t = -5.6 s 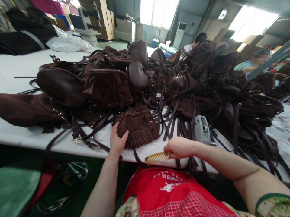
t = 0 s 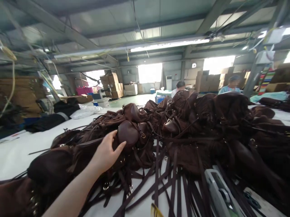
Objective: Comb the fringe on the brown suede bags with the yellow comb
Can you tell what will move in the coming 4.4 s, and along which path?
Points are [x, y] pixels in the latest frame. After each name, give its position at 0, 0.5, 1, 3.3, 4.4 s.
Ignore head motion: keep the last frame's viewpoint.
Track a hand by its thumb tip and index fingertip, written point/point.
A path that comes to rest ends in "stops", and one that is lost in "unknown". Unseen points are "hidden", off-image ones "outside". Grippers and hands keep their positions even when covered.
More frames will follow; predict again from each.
yellow wide-tooth comb: hidden hidden [186, 207] outside [168, 201]
small brown suede fringed bag: [128, 137] [129, 134] [125, 185] [221, 178] [152, 199]
large brown suede fringed bag: [86, 158] [86, 158] [86, 158] [89, 199] outside
left hand: [123, 143]/[115, 132] [131, 140]/[122, 137] [125, 211]/[123, 195] [119, 186]/[118, 178] outside/[136, 211]

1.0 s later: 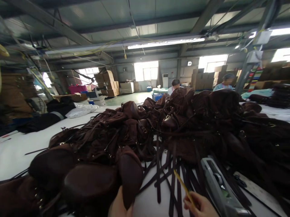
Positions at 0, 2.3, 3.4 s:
yellow wide-tooth comb: [185, 189] outside [170, 185]
small brown suede fringed bag: [130, 175] [215, 160] [155, 185]
large brown suede fringed bag: [91, 187] [98, 185] outside
left hand: [131, 196]/[128, 183] [123, 177]/[122, 170] [141, 206]/[142, 196]
right hand: [183, 202]/[185, 206] [269, 153]/[256, 142] [173, 193]/[168, 190]

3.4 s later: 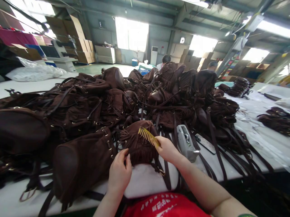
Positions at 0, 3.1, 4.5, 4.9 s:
yellow wide-tooth comb: [153, 140] [140, 148] [135, 163] [130, 157]
small brown suede fringed bag: [140, 142] [111, 151] stops
left hand: [129, 156]/[129, 150] [125, 155]/[126, 157] [113, 155]/[129, 151] [116, 153]/[130, 151]
right hand: [156, 145]/[152, 144] [140, 149]/[140, 156] [136, 167]/[141, 164] [133, 161]/[138, 159]

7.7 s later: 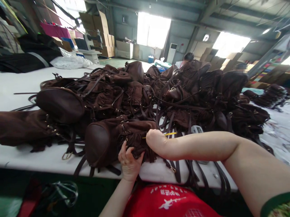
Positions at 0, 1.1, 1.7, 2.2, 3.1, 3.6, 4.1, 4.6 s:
yellow wide-tooth comb: hidden [169, 155] [181, 161] [158, 146] [177, 165] [168, 143] [155, 136] [162, 136]
small brown suede fringed bag: [138, 139] [142, 143] [143, 145] [146, 147] [150, 149] [153, 151] [153, 149] [156, 155]
left hand: [143, 152]/[134, 148] [141, 160]/[138, 154] [153, 163]/[158, 149] unknown

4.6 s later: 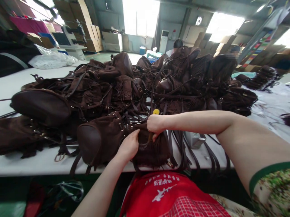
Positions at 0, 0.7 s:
yellow wide-tooth comb: [153, 128] [178, 152]
right hand: [153, 142]/[155, 130] [177, 153]/[184, 141]

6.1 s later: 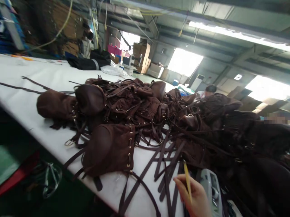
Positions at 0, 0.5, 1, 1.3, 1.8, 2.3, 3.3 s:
yellow wide-tooth comb: [188, 183] [165, 184] [168, 186] [173, 186] [172, 167] [135, 184] [165, 192]
large brown suede fringed bag: [110, 149] [112, 147] [114, 146] [125, 170] [129, 164] [123, 187] [141, 190]
right hand: [174, 180]/[173, 185] [161, 187]/[163, 192] [163, 187]/[162, 193] [168, 188]/[165, 193] [169, 168]/[166, 166] [138, 195]/[135, 190] [166, 182]/[161, 186]

